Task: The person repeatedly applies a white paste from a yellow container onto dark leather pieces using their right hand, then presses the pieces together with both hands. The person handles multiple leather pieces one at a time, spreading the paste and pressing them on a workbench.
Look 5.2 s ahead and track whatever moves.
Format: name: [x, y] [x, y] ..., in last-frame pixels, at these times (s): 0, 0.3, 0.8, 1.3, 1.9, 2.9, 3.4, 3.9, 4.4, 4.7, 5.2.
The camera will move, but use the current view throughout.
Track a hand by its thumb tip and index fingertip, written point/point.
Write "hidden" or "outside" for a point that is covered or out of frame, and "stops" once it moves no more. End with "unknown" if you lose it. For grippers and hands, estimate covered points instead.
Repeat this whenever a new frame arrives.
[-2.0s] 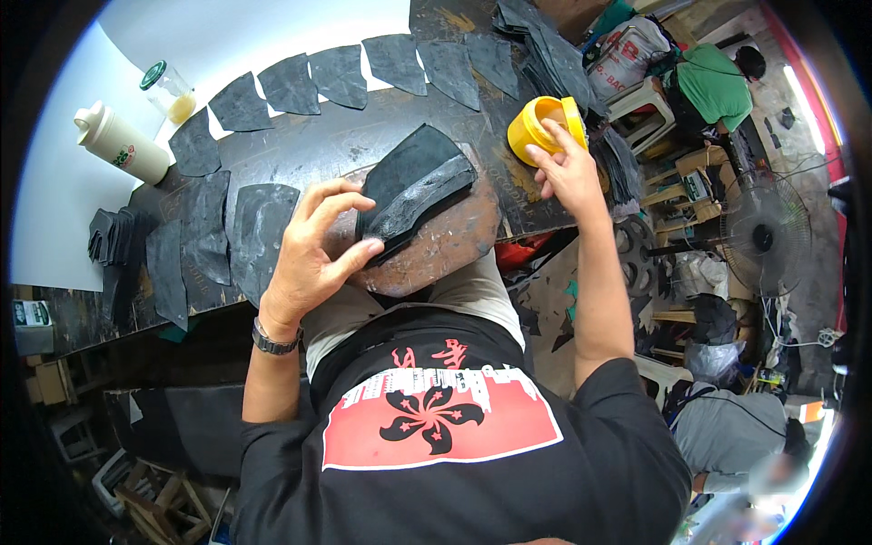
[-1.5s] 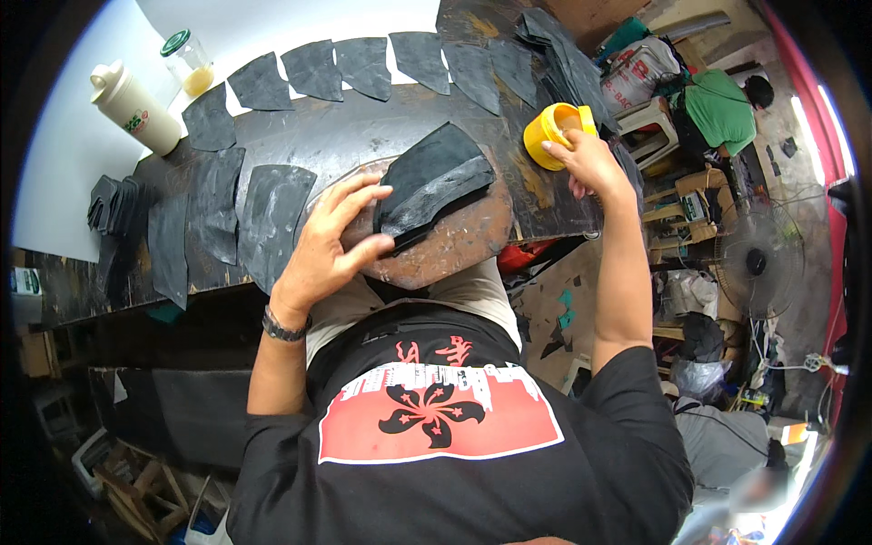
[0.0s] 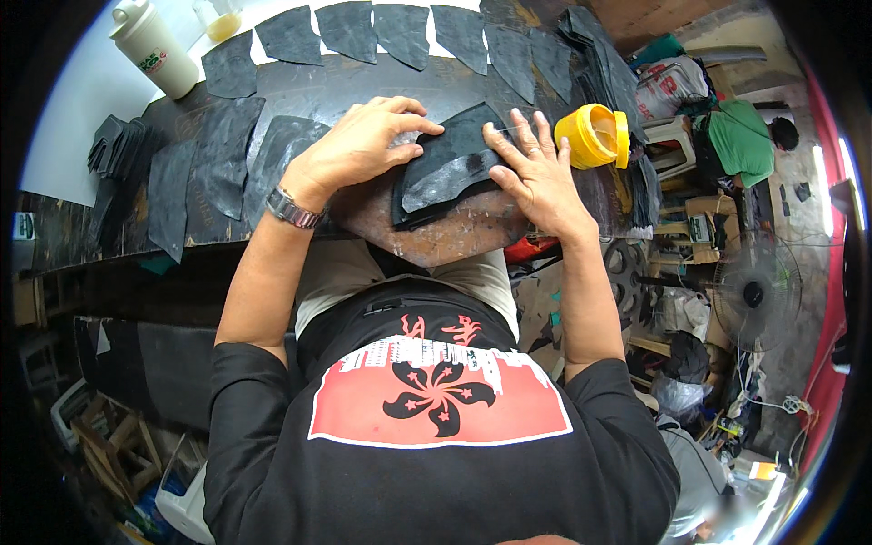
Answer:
dark leather piece: [450, 163] [442, 165] [441, 165] [444, 163] [443, 164] [433, 175] [431, 168] [449, 161] [448, 161] [445, 160] [455, 162]
left hand: [415, 151]/[436, 130] [413, 149]/[435, 128] [405, 144]/[434, 127] [407, 146]/[435, 130] [408, 147]/[430, 141] [391, 149]/[404, 122] [390, 127]/[418, 132] [427, 143]/[421, 131] [455, 135]/[462, 103] [454, 136]/[457, 100] [449, 121]/[454, 108]
right hand: [482, 173]/[489, 129] [443, 203]/[458, 143] [425, 221]/[427, 154] [524, 166]/[464, 160] [462, 152]/[493, 109] [418, 209]/[409, 150] [412, 224]/[399, 170] [497, 214]/[477, 194] [469, 189]/[502, 143] [462, 177]/[495, 125] [483, 189]/[517, 123]

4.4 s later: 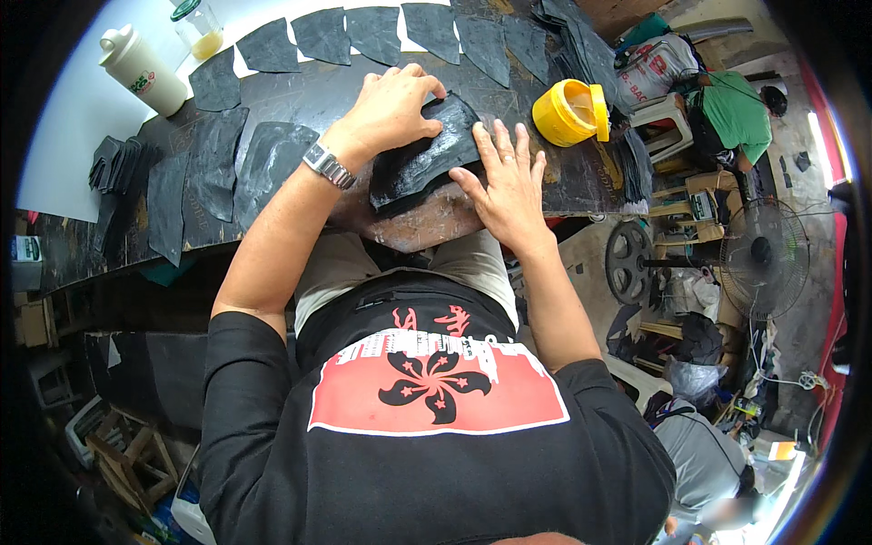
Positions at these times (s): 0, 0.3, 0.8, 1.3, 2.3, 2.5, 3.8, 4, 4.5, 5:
dark leather piece: [428, 151] [425, 151] [432, 150] [458, 61] [526, 57] [528, 57] [530, 49] stops
dark leather piece: hidden hidden hidden [434, 158] [434, 158] [434, 158] [434, 158] [434, 158] [434, 158] [443, 142]
left hand: [432, 125]/[437, 94] [431, 126]/[431, 91] [422, 111]/[426, 98] [437, 18]/[449, 13] [512, 29]/[510, 15] [512, 26]/[516, 11] [392, 160]/[405, 135] [396, 164]/[405, 132] [412, 173]/[416, 126] [429, 195]/[428, 118]
right hand: [449, 176]/[480, 129] [441, 164]/[472, 111] [459, 172]/[488, 105] [535, 167]/[568, 135] [494, 179]/[529, 145] [494, 179]/[530, 145] [547, 122]/[564, 114] [546, 118]/[568, 139] [556, 137]/[584, 133] [478, 162]/[505, 111]

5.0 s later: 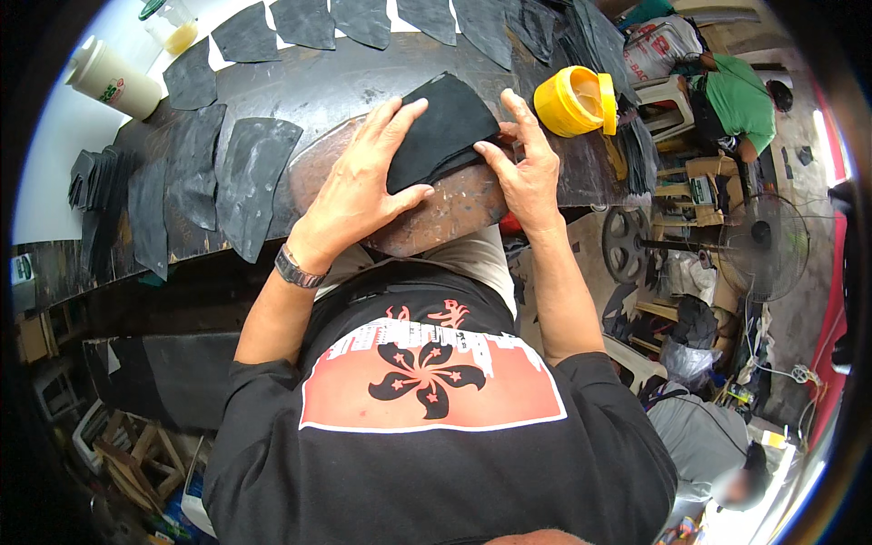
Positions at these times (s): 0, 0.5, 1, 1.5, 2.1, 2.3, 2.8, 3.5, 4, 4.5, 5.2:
dark leather piece: [439, 131] [430, 140] [428, 142] [425, 142] [428, 138] [430, 133] [430, 143] [419, 146] [421, 144] [418, 148] [412, 147]
left hand: [424, 191]/[422, 108] [407, 134]/[419, 104] [406, 139]/[419, 111] [397, 130]/[420, 111] [395, 132]/[417, 110] [397, 132]/[415, 109] [402, 133]/[420, 109] [383, 144]/[393, 120] [387, 146]/[397, 122] [385, 143]/[385, 84] [380, 141]/[372, 72]
right hand: [477, 153]/[506, 98] [487, 147]/[478, 117] [445, 182]/[481, 128] [457, 161]/[479, 107] [406, 226]/[401, 161] [386, 240]/[381, 171] [489, 116]/[468, 94] [420, 169]/[438, 103] [434, 119]/[462, 78] [419, 138]/[431, 78] [459, 101]/[399, 115]

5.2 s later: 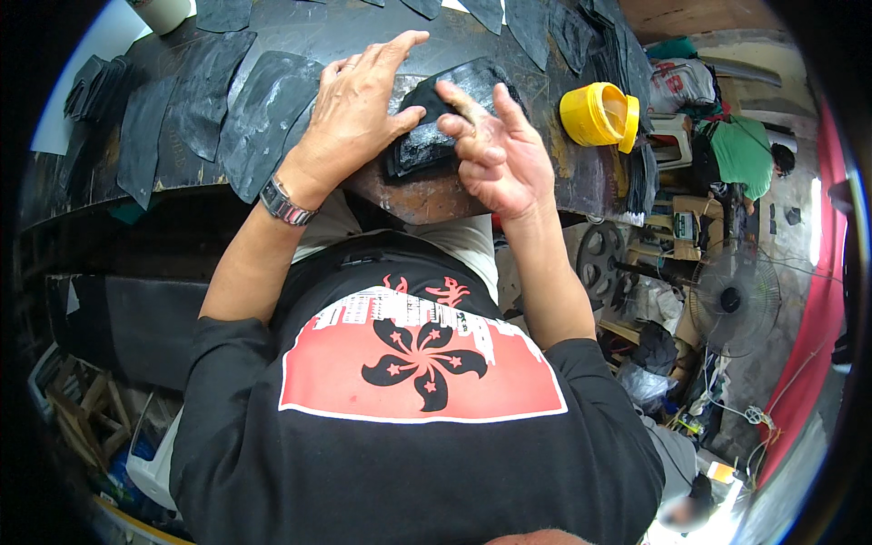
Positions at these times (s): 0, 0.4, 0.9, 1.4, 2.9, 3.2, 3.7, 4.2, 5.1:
dark leather piece: [439, 120] [444, 117] [434, 123] [445, 117] [451, 117] [457, 112] [464, 101] [509, 9] [517, 24]
left hand: [409, 106]/[425, 35] [410, 108]/[427, 38] [407, 96]/[439, 53] [395, 68]/[429, 71] [459, 90]/[454, 57] [460, 86]/[466, 44] [449, 56]/[461, 43] outside outside
right hand: [501, 86]/[441, 83] [464, 117]/[477, 78] [420, 144]/[417, 95] [413, 182]/[405, 131] [474, 140]/[504, 102] [475, 146]/[508, 95] [559, 150]/[598, 106] [560, 137]/[598, 124] [547, 137]/[577, 118]

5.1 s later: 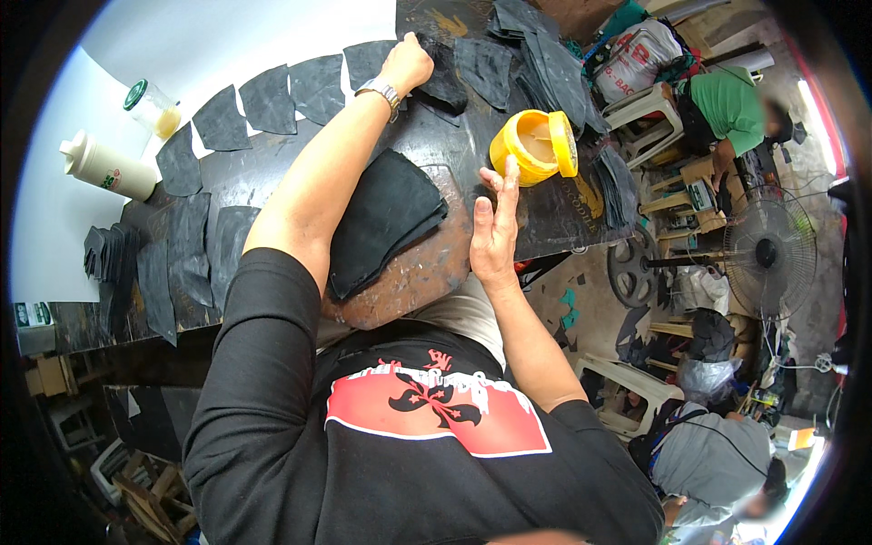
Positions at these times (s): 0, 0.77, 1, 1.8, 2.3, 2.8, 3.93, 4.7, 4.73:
left hand: [417, 56]/[407, 34] [339, 240]/[346, 211] [349, 245]/[356, 220] [367, 222]/[371, 191] [361, 215]/[374, 187] [363, 217]/[373, 183] [344, 221]/[352, 205] [343, 231]/[347, 205] [343, 229]/[345, 202]
right hand: [478, 199]/[511, 159] [508, 162]/[533, 139] [510, 147]/[532, 152] [433, 213]/[438, 177] [406, 256]/[421, 204] [376, 303]/[365, 240] [526, 137]/[551, 145] [401, 225]/[423, 163] [397, 227]/[418, 163]

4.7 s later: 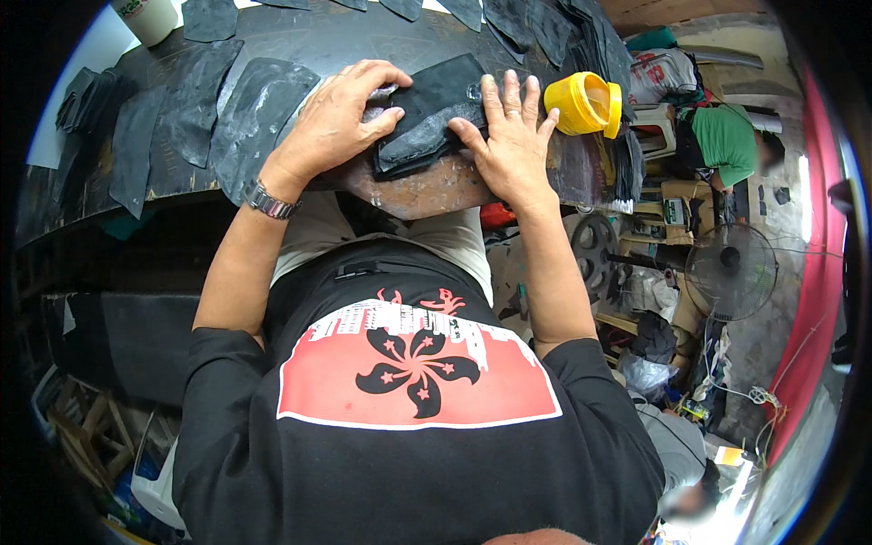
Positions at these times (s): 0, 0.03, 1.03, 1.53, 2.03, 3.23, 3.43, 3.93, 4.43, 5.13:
left hand: [391, 111]/[404, 87] [391, 109]/[403, 84] [397, 108]/[408, 63] [394, 103]/[401, 35] [377, 68]/[409, 73] [395, 71]/[408, 75] [405, 74]/[408, 74] [378, 58]/[412, 76] [409, 75]/[408, 77] [433, 78]/[439, 46]
right hand: [448, 125]/[483, 78] [445, 126]/[479, 76] [436, 103]/[468, 53] [400, 142]/[398, 82] [397, 167]/[385, 112] [404, 195]/[398, 143] [440, 159]/[435, 128] [381, 131]/[398, 82] [394, 221]/[393, 178] [441, 139]/[478, 82]

